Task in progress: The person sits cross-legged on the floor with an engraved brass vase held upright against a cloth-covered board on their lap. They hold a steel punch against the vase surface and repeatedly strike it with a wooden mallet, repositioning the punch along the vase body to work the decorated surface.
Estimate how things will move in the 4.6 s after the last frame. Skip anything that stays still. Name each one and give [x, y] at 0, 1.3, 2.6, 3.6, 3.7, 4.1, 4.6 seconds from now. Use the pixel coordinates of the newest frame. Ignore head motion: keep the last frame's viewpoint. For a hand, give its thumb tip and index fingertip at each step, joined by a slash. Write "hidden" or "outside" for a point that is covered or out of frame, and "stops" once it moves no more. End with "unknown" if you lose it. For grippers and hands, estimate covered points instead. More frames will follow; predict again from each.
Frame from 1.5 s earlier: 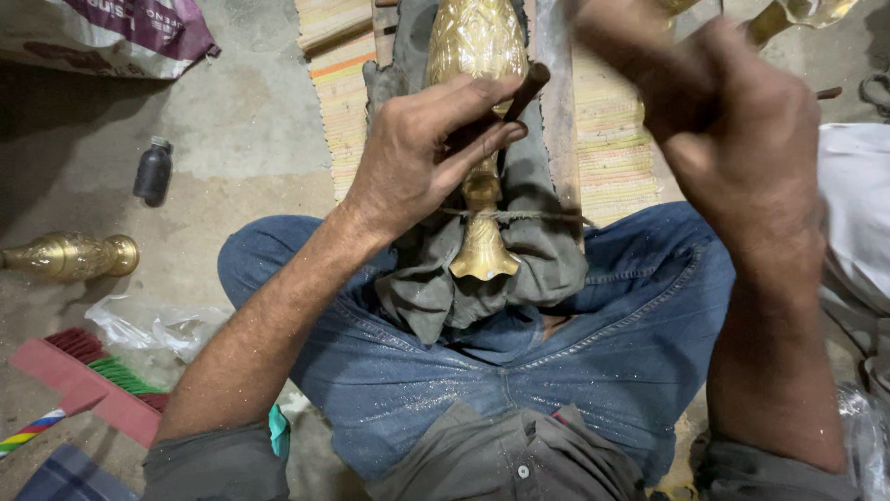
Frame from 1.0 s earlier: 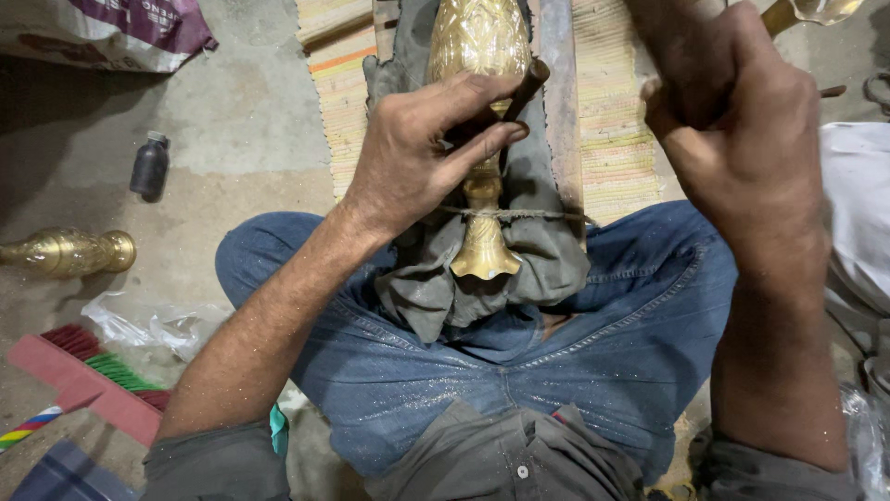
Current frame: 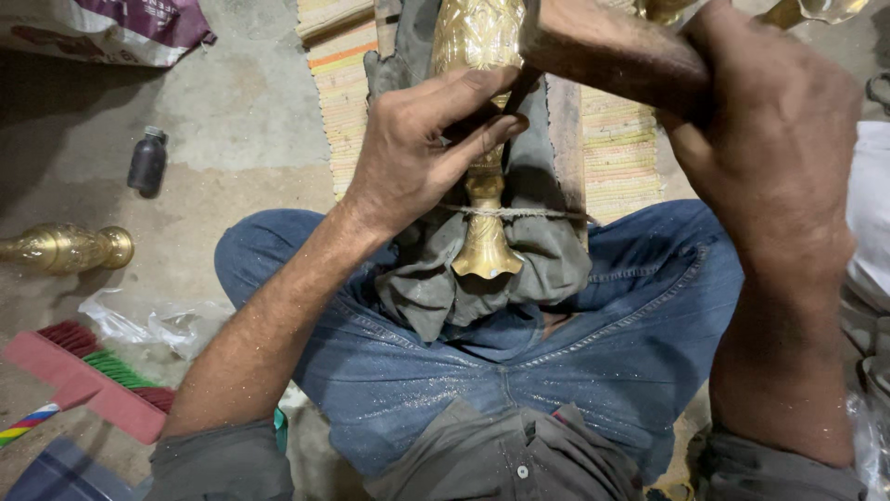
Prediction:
steel punch: [516, 96] [517, 93] [506, 92] [385, 136] [388, 139] stops
wooden mallet: [633, 63] [648, 54] [654, 39] [574, 436] [566, 439] [572, 426] [571, 444]
left hand: [516, 135]/[516, 74] [515, 130]/[520, 70] [509, 130]/[509, 79] [403, 151]/[390, 126] [404, 152]/[392, 128] stops
right hand: [668, 88]/[709, 72] [688, 90]/[698, 50] [674, 79]/[690, 40] [561, 428]/[621, 388] [558, 443]/[627, 389] [570, 417]/[624, 362] [601, 407]/[639, 360]

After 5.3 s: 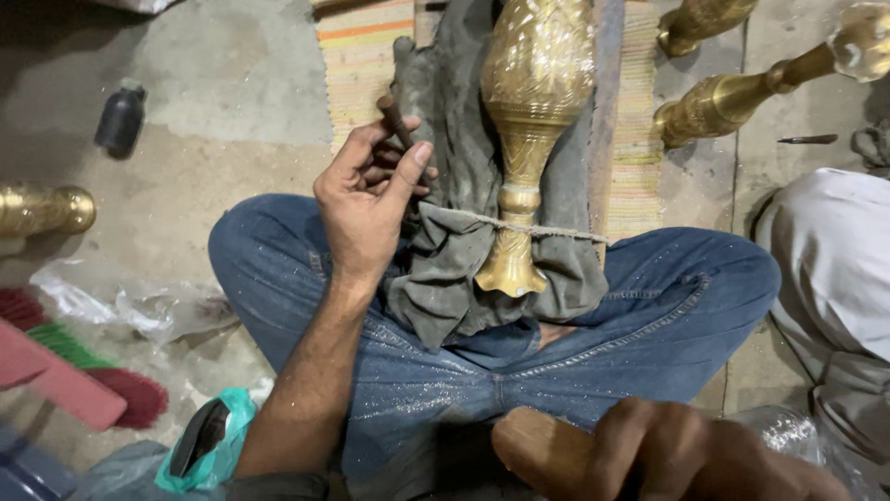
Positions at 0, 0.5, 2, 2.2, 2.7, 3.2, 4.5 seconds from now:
steel punch: [405, 136] [403, 130] [551, 94] [544, 101] [554, 83] [560, 83] [563, 91]
wooden mallet: [563, 459] outside [692, 73] [658, 98] [718, 70] [738, 78] [762, 96]
left hand: [421, 151]/[410, 122] [420, 144]/[411, 117] [552, 120]/[566, 67] [551, 124]/[560, 70] [559, 115]/[563, 66] [562, 114]/[570, 64] [564, 123]/[576, 65]
right hand: [605, 386]/[623, 352] [545, 76]/outside [679, 113]/[719, 73] [685, 112]/[725, 96] [703, 115]/[737, 101] [701, 129]/[734, 103] [703, 127]/[737, 103]

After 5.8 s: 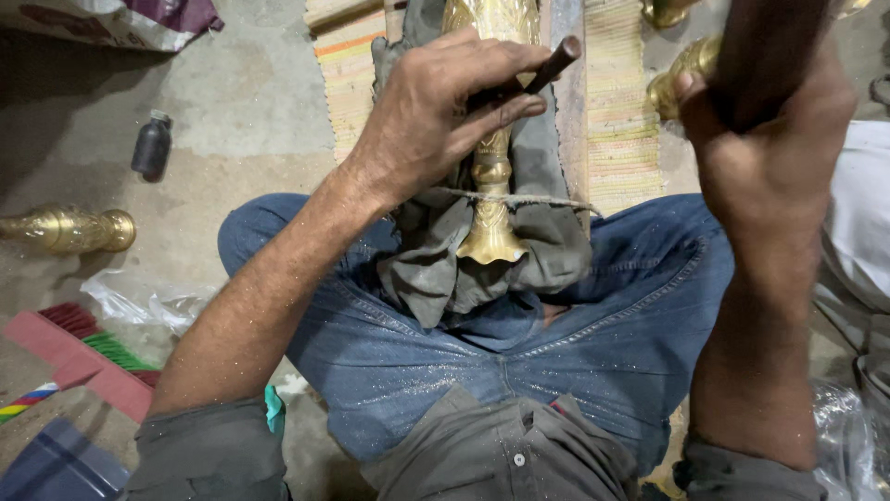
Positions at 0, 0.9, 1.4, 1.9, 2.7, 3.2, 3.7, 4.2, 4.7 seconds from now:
steel punch: [535, 81] [537, 92] [543, 101] [542, 119] [395, 154] [471, 71] [463, 81] [462, 89] [470, 66]
wooden mallet: [768, 58] [778, 60] [765, 68] [666, 92] outside [594, 23] [593, 15] [602, 19] outside
left hand: [539, 114]/[549, 60] [535, 125]/[548, 66] [535, 133]/[551, 78] [535, 143]/[550, 100] [414, 158]/[400, 132] [494, 96]/[476, 46] [484, 92]/[467, 52] [497, 98]/[482, 68] [489, 96]/[472, 52]
right hand: [687, 104]/[719, 75] [697, 97]/[725, 78] [714, 111]/[735, 92] [710, 100]/[724, 68] [519, 60]/outside [537, 63]/outside [653, 32]/outside [700, 24]/outside [654, 7]/outside

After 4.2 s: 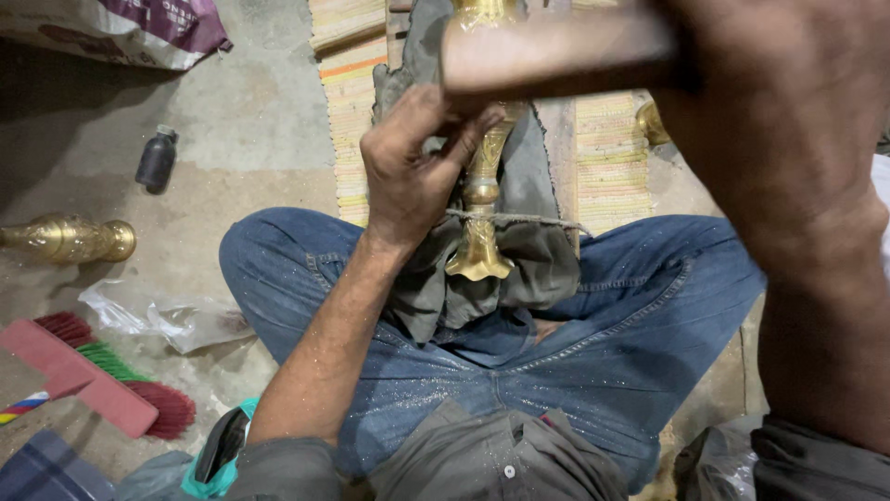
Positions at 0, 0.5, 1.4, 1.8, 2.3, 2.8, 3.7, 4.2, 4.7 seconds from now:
steel punch: [459, 114] [467, 93] [463, 92] [460, 94] [461, 112] [458, 109] [451, 135] [456, 121] [457, 131]
wooden mallet: [591, 53] [647, 24] [609, 27] [575, 32] [551, 53] [554, 53] [543, 78] [570, 48] [561, 66]
left hand: [492, 123]/[478, 94] [485, 121]/[469, 80] [482, 120]/[460, 74] [475, 121]/[460, 82] [478, 127]/[460, 92] [478, 135]/[455, 93] [470, 139]/[437, 93] [476, 141]/[454, 107] [476, 143]/[455, 109]
right hand: [683, 60]/[688, 29] [639, 44]/[651, 31] [633, 61]/[647, 43] [639, 41]/[653, 40] [615, 58]/[636, 38] [626, 59]/[640, 46] [623, 70]/[627, 53] [622, 79]/[649, 59] [625, 83]/[656, 57]

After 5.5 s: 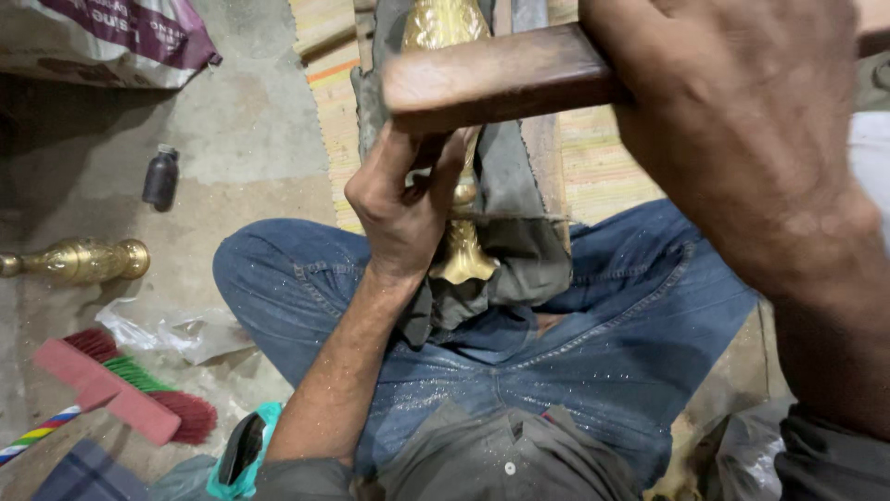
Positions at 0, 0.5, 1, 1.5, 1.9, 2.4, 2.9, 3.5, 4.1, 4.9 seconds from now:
steel punch: [439, 139] [454, 122] [458, 139] [455, 146] [452, 152] [412, 189] [422, 124] [447, 114] [471, 103] [471, 98]
wooden mallet: [542, 72] [566, 35] [556, 75] [552, 115] [577, 87] [622, 28] [599, 43] [572, 59] [649, 5] [585, 60]
engraved brass vase: [459, 122] [459, 122] [459, 122] [459, 122] [459, 122] [459, 122] [458, 112] [456, 101] stops
left hand: [465, 134]/[439, 104] [469, 136]/[440, 115] [475, 147]/[448, 116] [471, 157]/[439, 133] [470, 168]/[442, 137] [431, 179]/[408, 170] [452, 141]/[426, 101] [492, 114]/[474, 78] [485, 122]/[463, 84] [488, 121]/[469, 77]
right hand: [643, 53]/[636, 30] [678, 48]/[653, 34] [620, 75]/[633, 48] [637, 93]/[650, 77] [647, 107]/[649, 81] [563, 64]/[606, 35] unknown

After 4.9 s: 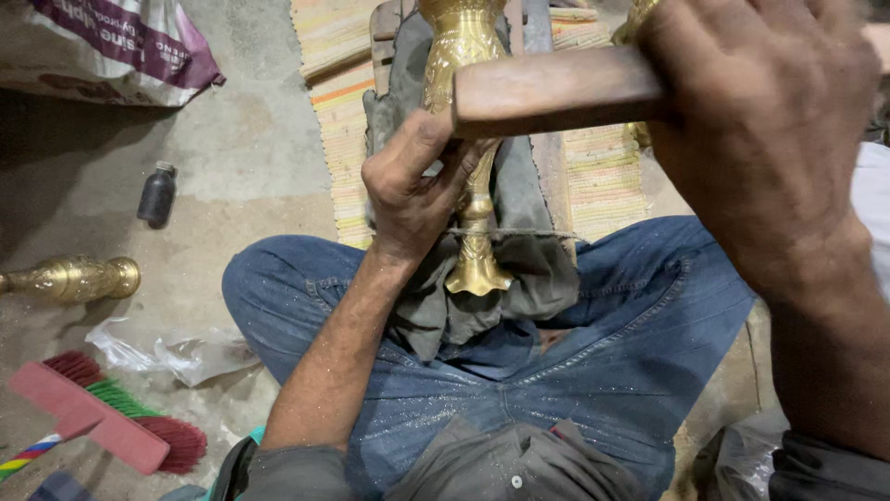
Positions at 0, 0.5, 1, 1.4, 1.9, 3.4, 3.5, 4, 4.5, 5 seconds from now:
steel punch: [475, 123] [475, 120] [478, 117] [478, 117] [476, 131] [471, 129] [475, 123] [483, 122] [491, 121] [494, 114]
wooden mallet: [584, 90] [604, 55] [589, 76] [599, 49] [625, 43] [597, 84] [600, 59] [636, 36] [591, 70] [726, 26]
left hand: [491, 144]/[475, 103] [491, 143]/[474, 105] [490, 140]/[478, 101] [489, 140]/[478, 99] [488, 150]/[477, 118] [488, 144]/[473, 107] [490, 145]/[476, 107] [510, 165]/[486, 122] [494, 145]/[487, 100] [503, 147]/[492, 98]
right hand: [647, 79]/[668, 55] [645, 75]/[661, 47] [644, 101]/[665, 61] [634, 84]/[658, 52] [645, 69]/[652, 54] [681, 64]/[670, 45] [689, 64]/[678, 54] [702, 76]/[699, 46] [626, 92]/[644, 59] [648, 48]/[664, 29]

